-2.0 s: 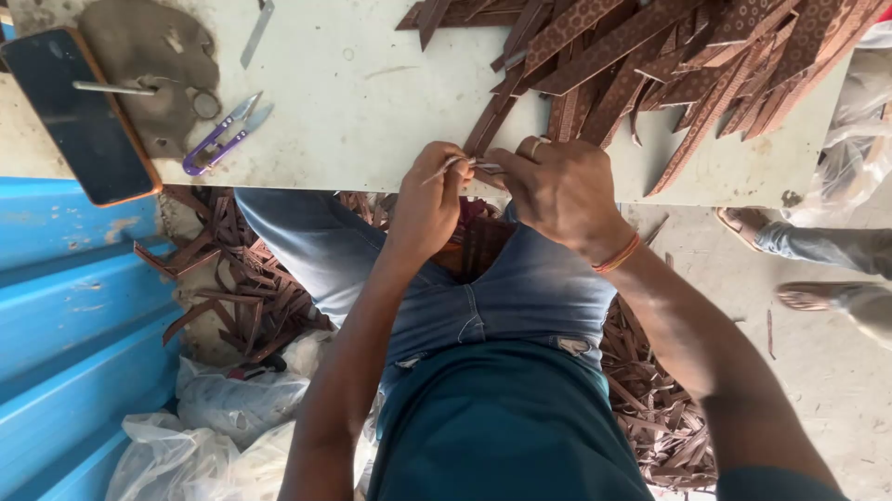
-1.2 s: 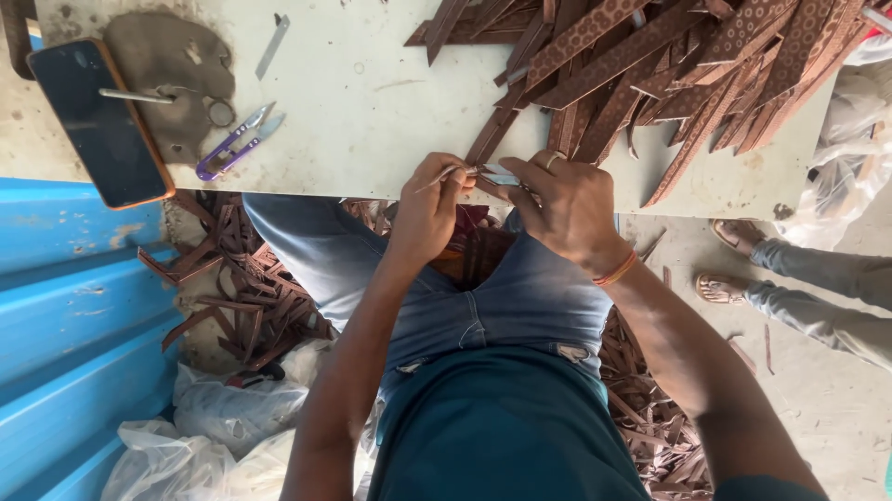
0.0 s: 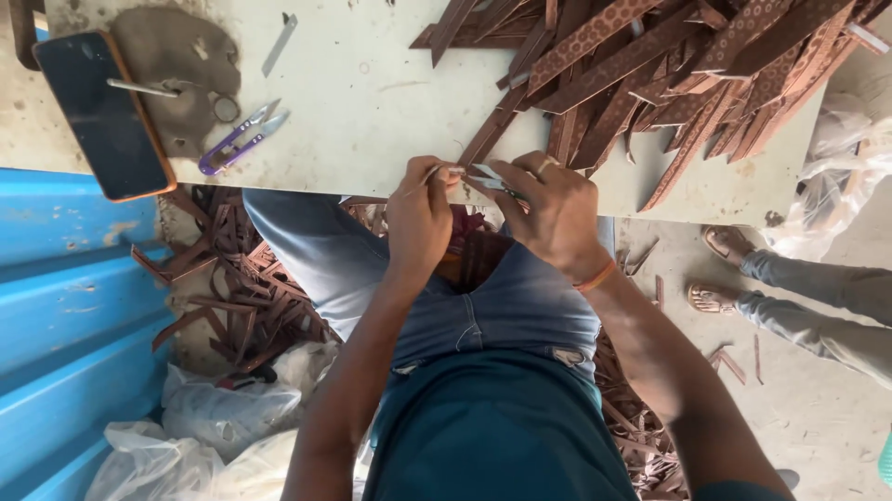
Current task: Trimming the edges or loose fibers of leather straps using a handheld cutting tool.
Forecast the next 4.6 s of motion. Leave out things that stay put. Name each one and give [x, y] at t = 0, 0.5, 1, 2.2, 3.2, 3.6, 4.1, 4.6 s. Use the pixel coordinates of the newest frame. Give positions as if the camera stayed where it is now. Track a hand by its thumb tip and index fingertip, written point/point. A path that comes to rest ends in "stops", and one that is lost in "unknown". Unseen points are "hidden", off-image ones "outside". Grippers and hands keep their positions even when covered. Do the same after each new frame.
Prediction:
thread snips with dark green handle: [495, 181] [486, 180] [484, 183] [348, 323] [661, 58] [468, 242] [619, 123] [541, 178]
brown V-shaped leather strap: [482, 143] [486, 142] [478, 146] [309, 258] hidden hidden hidden hidden
brown V-shaped leather strap: [588, 38] [588, 38] [588, 38] [588, 38] [599, 32] [398, 176] [363, 159] [458, 154]
left hand: [440, 168]/[445, 168] [441, 175]/[448, 174] [430, 172]/[435, 173] [375, 252]/[391, 253] [456, 255]/[460, 254] [396, 174]/[423, 174] [381, 181]/[381, 158] [451, 182]/[465, 157]
right hand: [492, 186]/[495, 168] [470, 184]/[477, 170] [487, 192]/[483, 168] [359, 335]/[330, 306] [693, 71]/[695, 22] [467, 233]/[458, 213] [593, 112]/[586, 108] [502, 178]/[499, 167]

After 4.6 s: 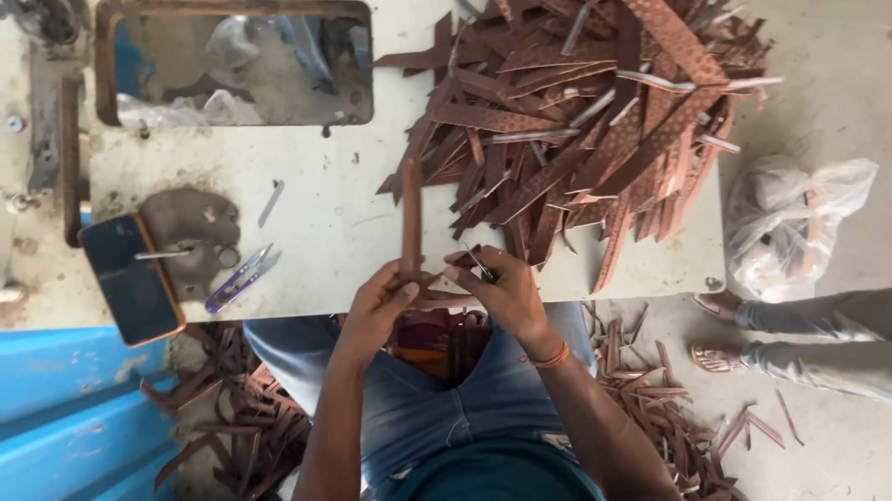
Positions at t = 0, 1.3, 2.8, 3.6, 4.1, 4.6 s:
thread snips with dark green handle: [482, 269] [458, 270] [448, 270] stops
brown V-shaped leather strap: [411, 262] [436, 226] stops
left hand: [413, 283]/[422, 261] [425, 262]/[426, 261] [426, 267]/[426, 262] [425, 271]/[424, 267] [425, 267]/[421, 269] [424, 263]/[424, 267]

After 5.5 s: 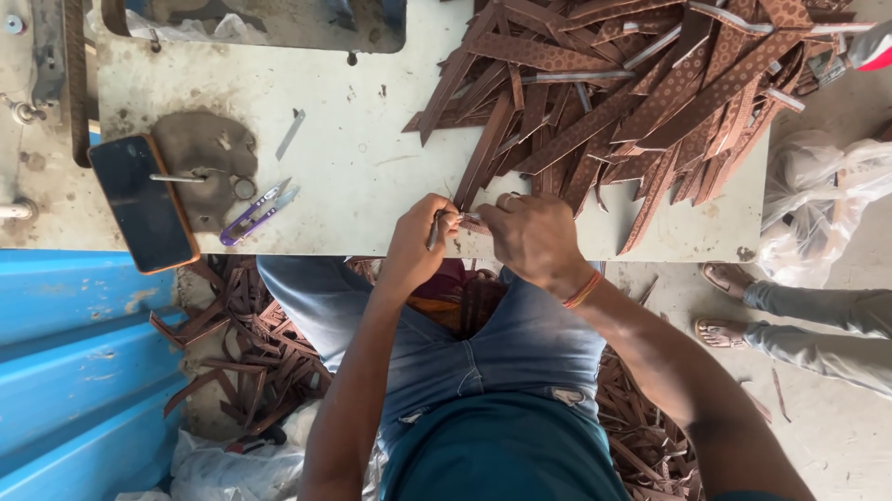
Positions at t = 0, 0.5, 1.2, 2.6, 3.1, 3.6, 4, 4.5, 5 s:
thread snips with dark green handle: [474, 217] [492, 220] [500, 229] [486, 222] [478, 222] [510, 232] [349, 361] [506, 70] [498, 161]
brown V-shaped leather strap: [472, 178] [473, 187] [471, 188] [473, 189] [475, 190] [496, 199] [274, 355] hidden hidden
left hand: [453, 213]/[453, 216] [443, 216]/[447, 217] [461, 212]/[456, 214] [455, 219]/[452, 220] [451, 220]/[449, 220] [375, 231]/[385, 232] [440, 287]/[446, 271] [446, 271]/[442, 268] [418, 228]/[417, 220]
right hand: [487, 217]/[485, 215] [494, 220]/[501, 197] [494, 229]/[501, 215] [488, 225]/[492, 220] [481, 224]/[487, 218] [498, 233]/[502, 223] [372, 353]/[333, 319] [520, 58]/[520, 31] [495, 152]/[483, 145]

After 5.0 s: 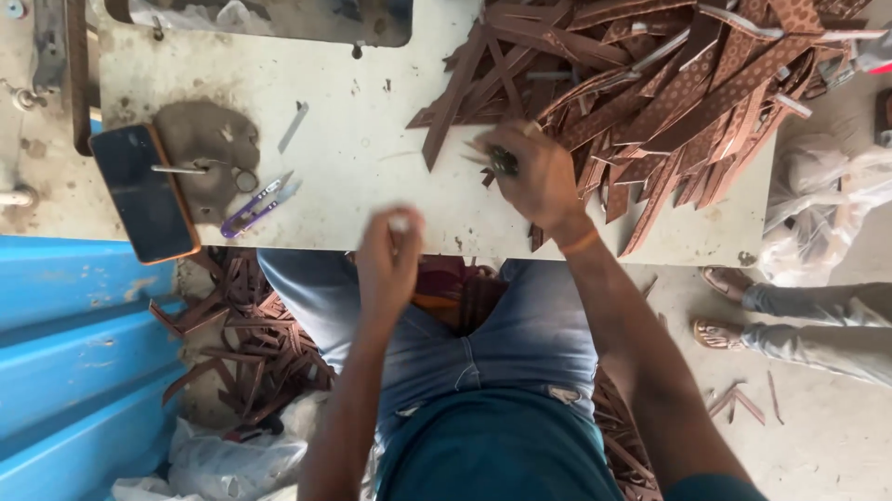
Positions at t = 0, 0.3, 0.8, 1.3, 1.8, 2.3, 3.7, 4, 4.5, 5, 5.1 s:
thread snips with dark green handle: [498, 159] [512, 200] [466, 235] [510, 220] [489, 226] [511, 223] [494, 229] [487, 226] stops
brown V-shaped leather strap: [452, 100] [475, 77] [420, 199] [464, 191] [466, 181] [483, 195] stops
left hand: [416, 225]/[415, 216] [477, 99]/[449, 95] [463, 256]/[460, 241] [440, 236]/[443, 225] [478, 224]/[463, 196] [468, 231]/[461, 224] [466, 220]/[468, 217] [474, 226]/[468, 223] [460, 220]/[457, 216] stops
right hand: [495, 150]/[483, 143] [511, 192]/[496, 179] [463, 234]/[458, 221] [504, 220]/[505, 208] [478, 213]/[480, 204] [492, 233]/[501, 206] [499, 236]/[500, 219] [493, 229]/[492, 220] [492, 234]/[492, 221] [507, 232]/[491, 220] [505, 231]/[488, 220]

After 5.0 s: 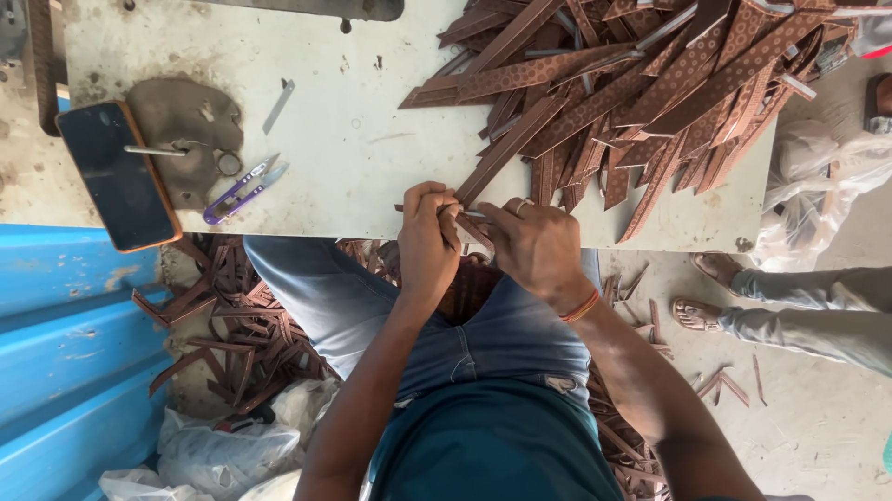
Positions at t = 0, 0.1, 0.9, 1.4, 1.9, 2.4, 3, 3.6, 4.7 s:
thread snips with dark green handle: [477, 214] [478, 213] [489, 205] [486, 212] [485, 210] [482, 218] [476, 217] [491, 186] [473, 207]
left hand: [455, 206]/[450, 205] [455, 206]/[452, 205] [439, 209]/[441, 208] [439, 206]/[441, 206] stops
right hand: [500, 217]/[483, 205] [498, 216]/[481, 204] [471, 211]/[489, 195] [498, 218]/[495, 201] [492, 214]/[489, 204] [491, 215]/[490, 220] [496, 215]/[488, 215] [470, 193]/[483, 174] [478, 212]/[477, 199]

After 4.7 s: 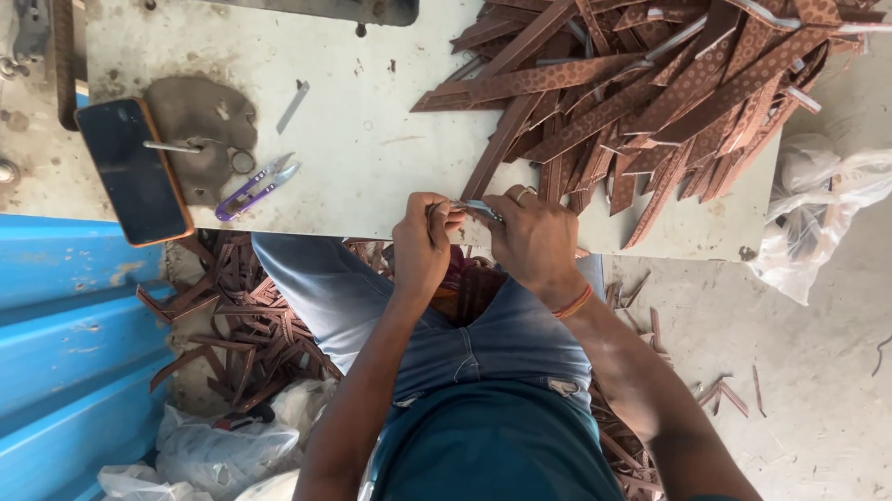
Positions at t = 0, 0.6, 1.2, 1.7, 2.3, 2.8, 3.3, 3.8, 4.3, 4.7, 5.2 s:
thread snips with dark green handle: [482, 209] [484, 210] [497, 216] [486, 213] [554, 214] [505, 191] [430, 263] [576, 279] [499, 239] [514, 260] [509, 224]
brown V-shaped leather strap: [482, 173] [481, 172] [480, 174] [479, 172] [558, 171] [245, 345] hidden hidden hidden hidden hidden
brown V-shaped leather strap: [552, 77] [552, 77] [552, 77] [552, 77] [552, 77] [552, 77] [464, 210] [450, 213] [494, 205] [470, 222] [470, 203]
left hand: [445, 203]/[446, 204] [441, 202]/[444, 202] [437, 201]/[441, 201] [436, 201]/[440, 201] [422, 252]/[426, 253] [435, 258]/[437, 249] [471, 274]/[468, 263] [452, 229]/[463, 228] [436, 227]/[446, 213] [444, 219]/[440, 195] [481, 208]/[462, 205]
right hand: [487, 214]/[486, 202] [488, 217]/[488, 203] [506, 217]/[501, 203] [480, 222]/[487, 201] [525, 212]/[530, 211] [483, 211]/[474, 181] [438, 234]/[431, 235] [508, 272]/[520, 248] [507, 226]/[494, 194] [501, 264]/[496, 213] [496, 223]/[505, 206]

